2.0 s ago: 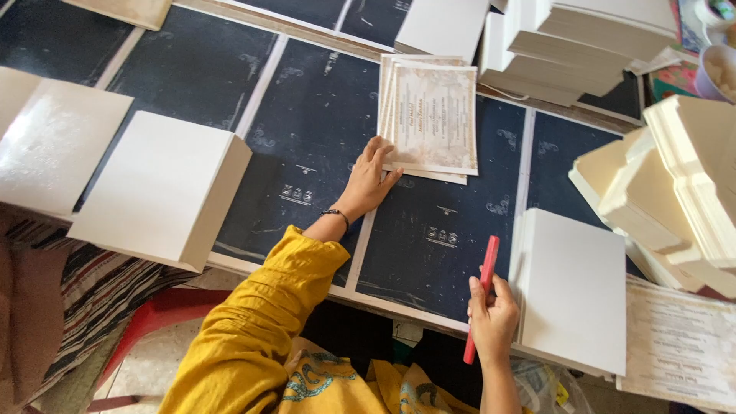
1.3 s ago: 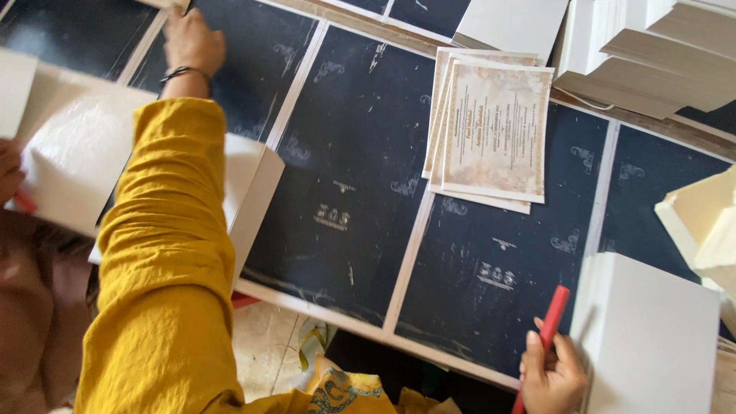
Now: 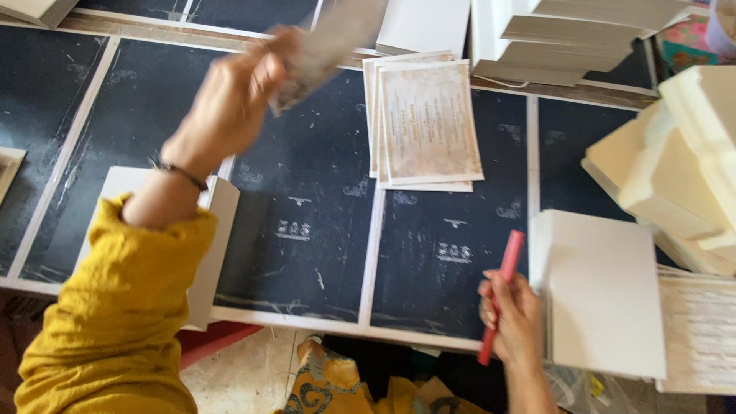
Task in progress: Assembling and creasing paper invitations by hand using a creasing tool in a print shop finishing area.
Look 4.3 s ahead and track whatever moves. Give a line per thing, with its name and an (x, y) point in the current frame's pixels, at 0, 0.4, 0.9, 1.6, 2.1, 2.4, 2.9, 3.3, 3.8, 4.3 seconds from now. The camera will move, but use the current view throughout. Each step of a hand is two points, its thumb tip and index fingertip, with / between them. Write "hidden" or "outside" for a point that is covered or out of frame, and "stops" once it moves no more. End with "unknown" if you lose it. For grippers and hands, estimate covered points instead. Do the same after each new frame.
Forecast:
red creasing stick: (500, 297) (489, 310) (489, 346) (489, 347) (498, 322) (666, 314) (710, 366) (528, 329) (512, 314) (496, 292)
folded printed invitation: (328, 52) (433, 256) (422, 282) (422, 294) (385, 279) (383, 275) (380, 285) (373, 283) (380, 274) (378, 271)
blank white insert sheet: (603, 292) (603, 292) (603, 292) (603, 292) (603, 292) (600, 287) (628, 260) (456, 281) (444, 278) (435, 279)
left hand: (282, 67)/(294, 37) (339, 221)/(335, 218) (476, 338)/(452, 326) (451, 337)/(441, 336) (270, 312)/(267, 311) (262, 309)/(260, 301) (353, 312)/(357, 299) (381, 333)/(385, 309) (374, 332)/(379, 307) (380, 331)/(381, 315)
right hand: (496, 279)/(487, 276) (517, 281)/(474, 272) (470, 331)/(465, 320) (459, 342)/(463, 337) (486, 340)/(491, 332) (607, 314)/(664, 318) (676, 323)/(704, 335) (490, 321)/(511, 307) (476, 310)/(497, 296) (468, 310)/(489, 298)

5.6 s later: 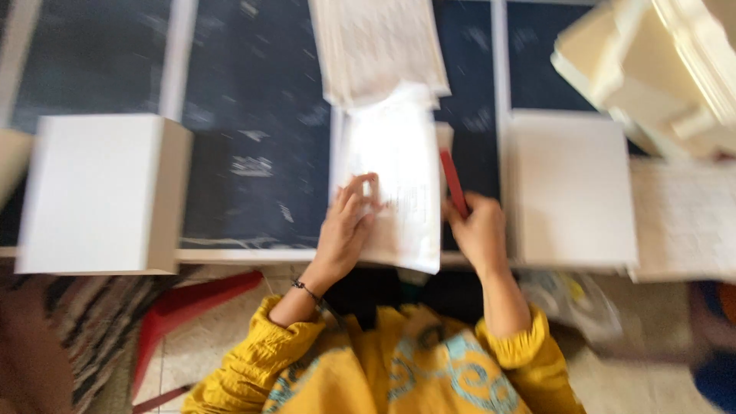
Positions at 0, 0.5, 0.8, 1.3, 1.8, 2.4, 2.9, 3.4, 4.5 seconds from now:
red creasing stick: (457, 193) (458, 214) (475, 189) (398, 172) (429, 198) (446, 189) (432, 260) (475, 227) (461, 229)
folded printed invitation: (389, 184) (393, 184) (391, 186) (393, 191) (393, 193) (392, 195) (400, 194) (389, 110) (359, 48)
folded printed invitation: hidden hidden hidden hidden hidden hidden (202, 47) (202, 47) (302, 136)
left hand: (373, 215)/(374, 206) (412, 237)/(397, 186) (420, 284)/(439, 250) (413, 298)/(439, 270) (409, 311)/(426, 298) (332, 213)/(333, 196) (355, 210)/(343, 194) (348, 125)/(324, 100) (326, 190)/(329, 195)
right hand: (440, 205)/(456, 216) (432, 244)/(455, 225) (475, 203)/(473, 184) (378, 160)/(350, 157) (415, 187)/(380, 169) (433, 174)/(404, 150) (419, 257)/(399, 236) (459, 221)/(459, 197) (442, 223)/(438, 214)

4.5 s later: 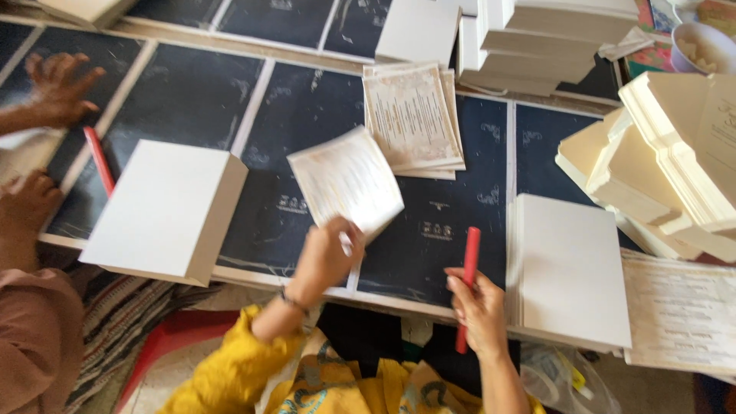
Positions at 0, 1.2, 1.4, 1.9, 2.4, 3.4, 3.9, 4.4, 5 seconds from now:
red creasing stick: (468, 289) (464, 304) (487, 302) (657, 295) (538, 293) (480, 276) (469, 265) (460, 264) (463, 277)
folded printed invitation: (345, 187) (364, 251) (367, 250) (367, 244) (359, 239) (363, 243) (363, 243) (359, 242) (403, 241)
blank white insert sheet: (573, 269) (573, 269) (573, 269) (574, 267) (467, 247) (418, 247) (414, 250) (410, 248) hidden
left hand: (355, 235)/(357, 240) (322, 311)/(328, 315) (322, 310)/(332, 321) (312, 314)/(308, 346) (375, 287)/(374, 269) (362, 288)/(360, 269) (366, 299)/(376, 287) (300, 301)/(293, 272) (417, 293)/(409, 254)
right hand: (452, 281)/(448, 272) (454, 321)/(462, 314) (468, 314)/(483, 315) (608, 297)/(636, 306) (502, 291)/(521, 277) (453, 280)/(470, 271) (451, 282)/(463, 276) (444, 281)/(458, 277) (435, 300)/(457, 291)

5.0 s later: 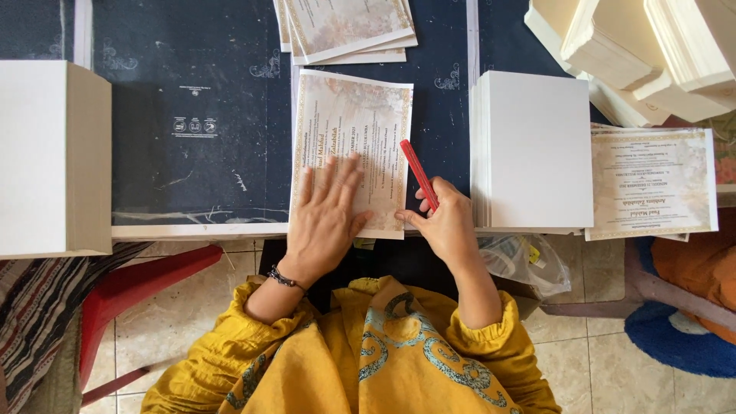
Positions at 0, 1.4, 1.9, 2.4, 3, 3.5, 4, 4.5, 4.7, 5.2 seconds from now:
red creasing stick: (424, 184) (384, 125) (414, 126) (400, 197) (448, 186) (446, 186) (446, 186) (423, 213) (430, 228) (434, 233)
folded printed invitation: (352, 153) (347, 159) (349, 161) (351, 165) outside (356, 10) stops
folded printed invitation: hidden hidden hidden hidden outside outside outside (361, 159) (369, 163) (375, 170)
left hand: (375, 211)/(361, 167) (379, 271)/(403, 247) (370, 261)/(381, 247) (319, 202)/(313, 182) (315, 31)/outside outside outside (313, 182)/(305, 170) (399, 241)/(386, 230) (395, 238)/(392, 233)
right hand: (397, 214)/(420, 200) (374, 114)/(331, 88) (400, 117)/(393, 91) (391, 204)/(380, 179) (448, 170)/(434, 166) (447, 171)/(431, 167) (441, 172)/(431, 171) (408, 201)/(406, 196) (417, 215)/(414, 210) (408, 225)/(409, 218)

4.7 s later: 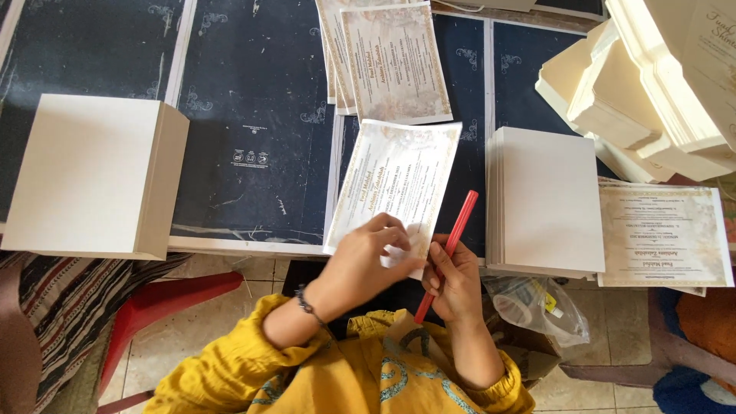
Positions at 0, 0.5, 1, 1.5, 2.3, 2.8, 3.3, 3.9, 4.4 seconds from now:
red creasing stick: (445, 258) (448, 261) (470, 233) (623, 219) (493, 237) (470, 234) (468, 224) (462, 214) (448, 216)
folded printed invitation: (394, 193) (399, 200) (354, 195) (351, 200) (341, 199) (343, 200) (346, 198) (349, 198) (377, 196)
blank white insert sheet: (552, 200) (552, 200) (552, 200) (553, 202) (425, 195) (402, 199) (400, 200) (400, 201) (427, 190)
left hand: (416, 264)/(405, 254) (413, 261)/(410, 257) (236, 225)/(232, 223) (228, 232)/(228, 235) (358, 243)/(358, 223) (348, 246)/(346, 226) (347, 247)/(349, 217) (323, 300)/(338, 273) (369, 229)/(372, 205)
right hand: (433, 245)/(431, 241) (425, 252)/(426, 247) (455, 249)/(462, 233) (573, 226)/(621, 232) (458, 237)/(476, 223) (438, 234)/(458, 219) (435, 235)/(455, 223) (434, 237)/(453, 227) (430, 223)/(432, 230)

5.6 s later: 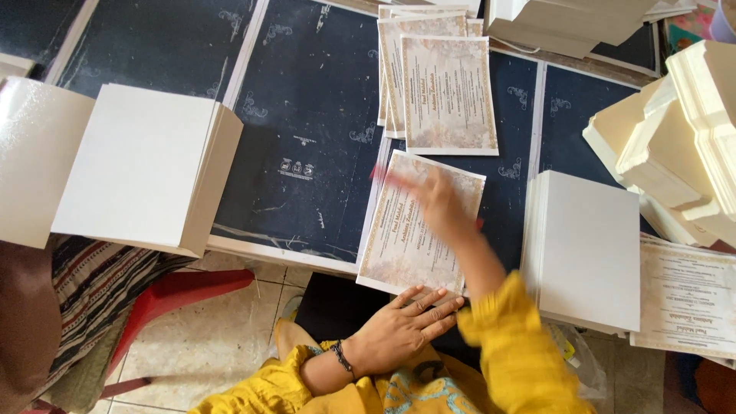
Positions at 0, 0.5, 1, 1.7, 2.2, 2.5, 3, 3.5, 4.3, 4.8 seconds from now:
red creasing stick: (428, 199) (450, 222) (453, 251) (429, 218) (471, 266) (487, 267) (540, 144) (492, 223) (548, 226) (644, 204)
folded printed invitation: (421, 225) (421, 223) (432, 232) (442, 241) (440, 237) (457, 237) (502, 90) (494, 115) stops
folded printed invitation: hidden hidden hidden (308, 62) (308, 62) (308, 62) (308, 62) (306, 68) (400, 152) (471, 192)
left hand: (432, 336)/(459, 317) (434, 338)/(456, 319) (360, 227)/(366, 216) (359, 225)/(362, 215) (389, 242)/(371, 223) (415, 240)/(389, 224) (330, 135)/(324, 118) (306, 122)/(305, 111) (369, 120)/(363, 118) (363, 138)/(369, 134)
right hand: (415, 184)/(383, 170) (432, 210)/(409, 188) (435, 246)/(421, 233) (416, 212)/(397, 200) (472, 277)/(456, 247) (460, 272)/(487, 281) (508, 132)/(530, 140) (464, 211)/(469, 200) (512, 229)/(515, 213) (583, 209)/(620, 195)

